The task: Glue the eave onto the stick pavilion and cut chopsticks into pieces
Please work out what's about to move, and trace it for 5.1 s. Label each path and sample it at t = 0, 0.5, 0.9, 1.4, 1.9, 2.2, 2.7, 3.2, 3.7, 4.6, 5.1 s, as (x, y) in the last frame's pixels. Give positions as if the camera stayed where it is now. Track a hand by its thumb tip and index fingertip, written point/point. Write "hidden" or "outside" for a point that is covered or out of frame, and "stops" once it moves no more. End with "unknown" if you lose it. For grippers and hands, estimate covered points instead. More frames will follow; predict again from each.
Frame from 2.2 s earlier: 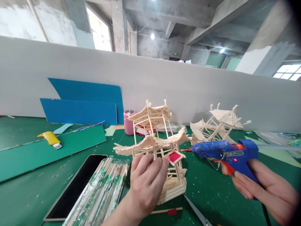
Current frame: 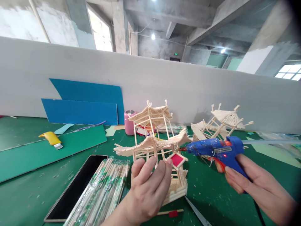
blue hot glue gun: (222, 151) (221, 151) (220, 151) (220, 151) (215, 152) (214, 152) (209, 148) (207, 145) stops
red panel with stick frame: (177, 160) (177, 161) (178, 160) (178, 161) (181, 164) stops
left hand: (164, 175)/(172, 165) (165, 175)/(172, 166) (165, 175)/(172, 166) (166, 175)/(172, 164) (167, 178)/(175, 167) (168, 179)/(176, 169) stops
right hand: (226, 170)/(219, 167) (226, 170)/(220, 169) (225, 169)/(219, 169) (224, 169)/(220, 170) (222, 170)/(211, 163) (221, 169)/(214, 167) (217, 163)/(210, 162) (216, 159)/(206, 156) (216, 158)/(205, 152) (217, 157)/(206, 152) (219, 159)/(207, 147)

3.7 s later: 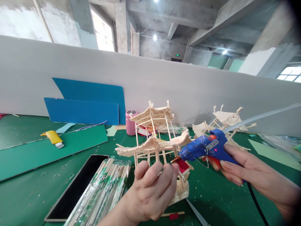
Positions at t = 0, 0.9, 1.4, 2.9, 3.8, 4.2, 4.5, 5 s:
blue hot glue gun: (210, 146) (210, 147) (211, 147) hidden (239, 189) stops
red panel with stick frame: (182, 166) (182, 166) (182, 166) (177, 156) (175, 153) (174, 150) (172, 148) (171, 148)
left hand: (170, 176)/(177, 173) (171, 178)/(176, 171) (169, 176)/(177, 171) (167, 161)/(174, 159) (165, 159)/(171, 157) (165, 157)/(169, 155) (163, 155)/(167, 153) (163, 155)/(167, 152)

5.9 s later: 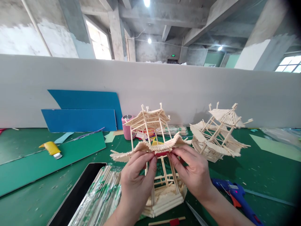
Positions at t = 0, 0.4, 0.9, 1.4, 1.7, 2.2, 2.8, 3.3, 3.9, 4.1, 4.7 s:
left hand: (155, 160)/(158, 159) (155, 160)/(157, 159) (154, 159)/(155, 157) (153, 159)/(155, 159) (153, 158)/(155, 157) (154, 157)/(155, 155) (154, 158)/(155, 155) (152, 157)/(153, 154) (150, 158)/(152, 155) (150, 157)/(152, 154) (152, 158)/(154, 158)

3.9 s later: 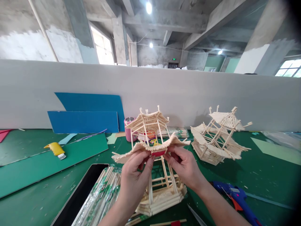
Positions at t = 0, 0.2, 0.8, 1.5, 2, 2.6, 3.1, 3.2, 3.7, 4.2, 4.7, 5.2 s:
two-tier stick pavilion: (155, 152) (155, 152) (156, 153) (156, 152) (157, 153) (157, 154) (155, 154) (155, 154) (155, 154) (157, 154) (157, 155) (157, 159)
left hand: (152, 158)/(155, 155) (153, 158)/(154, 155) (155, 159)/(156, 158) (155, 159)/(156, 158) (155, 159)/(157, 159) (154, 157)/(156, 156) (153, 157)/(157, 156) (153, 157)/(156, 157) (153, 157)/(156, 157) (155, 158)/(158, 157) (152, 164)/(154, 164) (161, 154)/(156, 152)
right hand: (166, 156)/(161, 153) (167, 157)/(162, 153) (172, 154)/(170, 154) (172, 153)/(171, 152) (174, 151)/(168, 144) (172, 152)/(168, 147) (157, 153)/(156, 149) (157, 152)/(155, 151) (156, 151)/(155, 149) (172, 151)/(167, 148) stops

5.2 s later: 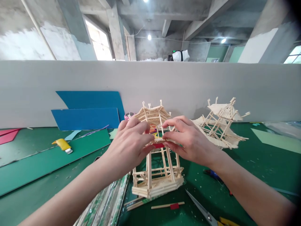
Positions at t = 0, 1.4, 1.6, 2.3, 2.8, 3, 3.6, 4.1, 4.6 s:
right hand: (167, 142)/(164, 139) (166, 142)/(163, 140) (166, 141)/(162, 140) (164, 144)/(161, 138) (164, 143)/(162, 140) (164, 142)/(163, 140) (161, 144)/(157, 138) (158, 143)/(156, 141) (166, 142)/(163, 140)

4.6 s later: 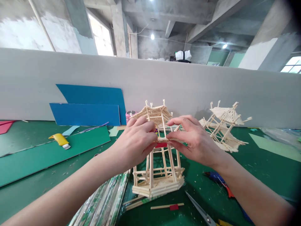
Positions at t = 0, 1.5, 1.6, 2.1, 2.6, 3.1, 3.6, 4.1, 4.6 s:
left hand: (157, 142)/(155, 145) (162, 143)/(157, 146) stops
right hand: (171, 142)/(168, 140) (181, 152)/(180, 155) (176, 153)/(175, 155) (167, 148)/(167, 149) (168, 150)/(166, 149) (169, 149)/(164, 147) (169, 151)/(167, 146) (180, 143)/(178, 142) (166, 143)/(160, 138)

